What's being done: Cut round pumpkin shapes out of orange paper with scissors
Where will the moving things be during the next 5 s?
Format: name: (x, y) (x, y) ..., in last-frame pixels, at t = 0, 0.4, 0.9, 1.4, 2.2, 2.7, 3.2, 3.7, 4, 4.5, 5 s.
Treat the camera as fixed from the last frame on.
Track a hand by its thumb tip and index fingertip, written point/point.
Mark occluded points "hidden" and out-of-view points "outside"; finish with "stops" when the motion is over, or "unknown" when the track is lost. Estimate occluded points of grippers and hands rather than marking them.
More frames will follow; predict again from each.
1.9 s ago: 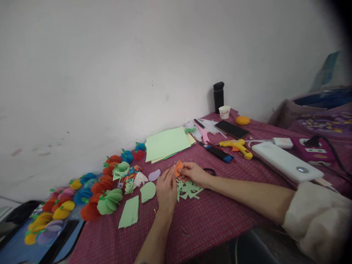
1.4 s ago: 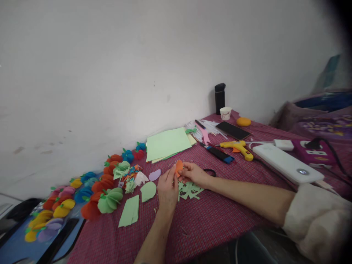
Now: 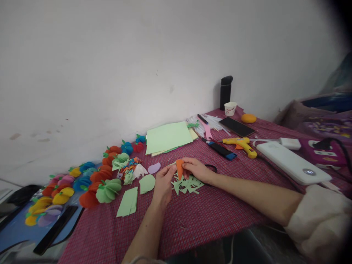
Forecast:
orange rounded paper template: (179, 168) (178, 172) (177, 170) (181, 171) (181, 177) (181, 178) (180, 176) (178, 168) (180, 167) (181, 168) (182, 172)
rounded green paper cutout: hidden (176, 164) (168, 169) (148, 183) stops
small green paper rectangle: (128, 202) (128, 202) (128, 202) (128, 202) (128, 202) (129, 201) (125, 196) (174, 162) (179, 162) (179, 164) (179, 167)
left hand: (175, 166)/(181, 166) (176, 167)/(177, 168) (167, 165)/(169, 167) (145, 178)/(143, 176) (129, 191)/(123, 190) (129, 201)/(123, 198) (119, 199)/(120, 197) (171, 169)/(174, 167) (176, 169)/(180, 168) (178, 172)/(183, 173) (177, 172)/(182, 175)
right hand: (181, 165)/(181, 169) (179, 174)/(175, 162) (180, 169)/(179, 168) (181, 168)/(182, 171) (181, 172)/(181, 175) (181, 173)/(181, 176) (181, 171)/(180, 175) (181, 162)/(180, 164) (181, 162)/(182, 164) (182, 164)/(183, 165) (182, 168)/(183, 168)

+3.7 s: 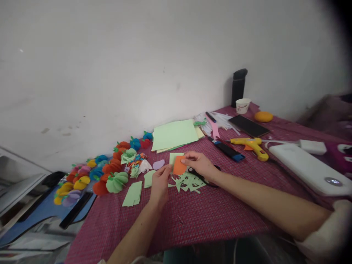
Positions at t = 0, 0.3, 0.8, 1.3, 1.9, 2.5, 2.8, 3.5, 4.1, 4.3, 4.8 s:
orange rounded paper template: (179, 166) (182, 165) (183, 167) (183, 171) (183, 174) stops
small green paper rectangle: (174, 161) (180, 160) (180, 162) (180, 166) (180, 169) (181, 172) (182, 172) (183, 173) (184, 170) stops
left hand: (172, 167)/(175, 165) (178, 167)/(182, 167) (179, 170)/(184, 171) (179, 170)/(183, 173) (176, 170)/(179, 176) (177, 171)/(182, 177) (179, 171)/(183, 176) (180, 171)/(184, 173) (180, 171)/(184, 173) (181, 172)/(185, 172) (182, 173)/(183, 178)
right hand: (182, 161)/(182, 162) (183, 160)/(184, 162) (184, 163)/(185, 163) (184, 166)/(185, 167) (183, 169)/(184, 170) (183, 168)/(185, 169) (183, 168)/(185, 169) (183, 169)/(184, 169) (183, 168)/(183, 159) (184, 168)/(183, 158) (182, 168)/(182, 161)

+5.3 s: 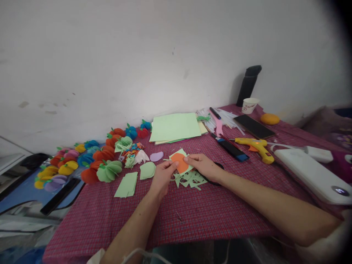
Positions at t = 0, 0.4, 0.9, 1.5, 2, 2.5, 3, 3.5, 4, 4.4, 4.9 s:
orange rounded paper template: (180, 163) (179, 162) (179, 162) (182, 166) (185, 175) (185, 179) (177, 165) (178, 165) (175, 166) (158, 156) (150, 155)
small green paper rectangle: (180, 160) (180, 160) (180, 160) (183, 164) (184, 172) (183, 173) (176, 160) (177, 161) (174, 162) (155, 153) (148, 153)
black-handled scissors: (213, 174) (213, 174) (213, 174) (213, 174) (213, 174) (213, 174) (213, 174) (213, 174) (213, 174) (201, 170) (204, 170)
left hand: (179, 163)/(178, 168) (178, 162)/(178, 168) (178, 162)/(177, 168) (182, 165)/(181, 170) (183, 173)/(186, 175) (187, 180)/(184, 183) (179, 165)/(181, 164) (181, 165)/(182, 163) (178, 165)/(180, 163) (160, 155)/(160, 153) (153, 154)/(153, 152)
right hand: (185, 159)/(188, 167) (187, 158)/(186, 165) (186, 159)/(189, 166) (186, 164)/(189, 169) (189, 171)/(196, 174) (189, 175)/(193, 178) (185, 165)/(190, 171) (185, 169)/(190, 174) (185, 170)/(189, 175) (209, 176)/(200, 168) (208, 179)/(199, 164)

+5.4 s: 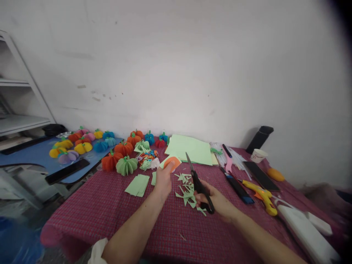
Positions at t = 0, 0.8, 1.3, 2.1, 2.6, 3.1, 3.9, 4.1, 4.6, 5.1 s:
orange rounded paper template: (172, 164) (179, 168) (179, 168) (179, 169) (179, 168) (180, 168) (179, 168) (179, 169) (180, 169) (182, 171)
small green paper rectangle: (170, 161) (176, 165) (176, 165) (177, 165) (177, 165) (177, 165) (177, 165) (177, 165) (178, 165) (180, 167)
left hand: (175, 162)/(173, 162) (181, 167)/(182, 169) (181, 168)/(183, 169) (182, 167)/(183, 169) (181, 168)/(183, 170) (182, 168)/(183, 169) (182, 168)/(184, 170) (182, 168)/(183, 170) (183, 169)/(184, 169) (185, 170)/(187, 170)
right hand: (198, 195)/(194, 184) (198, 196)/(191, 188) (197, 194)/(190, 185) (196, 194)/(190, 188) (196, 194)/(190, 188) (198, 194)/(190, 182) (197, 195)/(193, 189) (198, 196)/(194, 195) (200, 196)/(194, 187) (200, 195)/(195, 186)

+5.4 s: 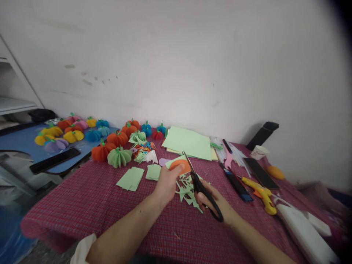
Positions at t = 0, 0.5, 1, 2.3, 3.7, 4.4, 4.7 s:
orange rounded paper template: (180, 166) (180, 167) (182, 168) (183, 171) (184, 170) (184, 171) (187, 175)
small green paper rectangle: (178, 162) (178, 162) (179, 164) (181, 166) (181, 166) (181, 166) (186, 169)
black-handled scissors: (199, 186) (199, 185) (204, 188) (205, 188) (203, 188) (207, 189) (212, 194)
left hand: (184, 166)/(185, 166) (184, 166)/(185, 165) (185, 168)/(187, 168) (187, 170)/(189, 170) (187, 170)/(189, 170) (188, 171)/(189, 170) (191, 175)/(192, 174)
right hand: (198, 194)/(192, 183) (199, 195)/(193, 184) (203, 196)/(195, 184) (204, 197)/(197, 184) (202, 197)/(196, 184) (207, 198)/(198, 188) (214, 204)/(204, 193)

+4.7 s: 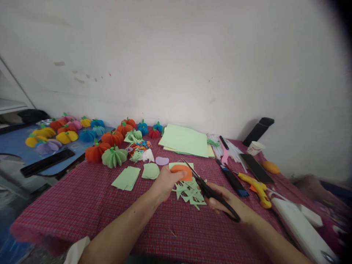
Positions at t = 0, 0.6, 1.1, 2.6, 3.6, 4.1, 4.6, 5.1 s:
orange rounded paper template: (182, 172) (184, 175) (184, 175) (187, 182) (188, 186) stops
small green paper rectangle: (181, 167) (183, 169) (182, 170) (187, 177) (189, 182) (189, 183) hidden hidden
black-handled scissors: (208, 191) (208, 191) (208, 191) (215, 197) (216, 197) (217, 196) (219, 196) (238, 199)
left hand: (186, 173)/(188, 172) (187, 177)/(190, 175) (188, 176)/(190, 175) (190, 185)/(193, 183) (191, 190)/(195, 187) (192, 192)/(193, 189) (192, 193)/(192, 190) (190, 191)/(187, 187)
right hand: (209, 201)/(200, 190) (209, 200)/(201, 193) (209, 200)/(199, 190) (221, 209)/(209, 198) (219, 208)/(206, 196) (222, 208)/(206, 195) (225, 209)/(212, 200) (248, 214)/(229, 199)

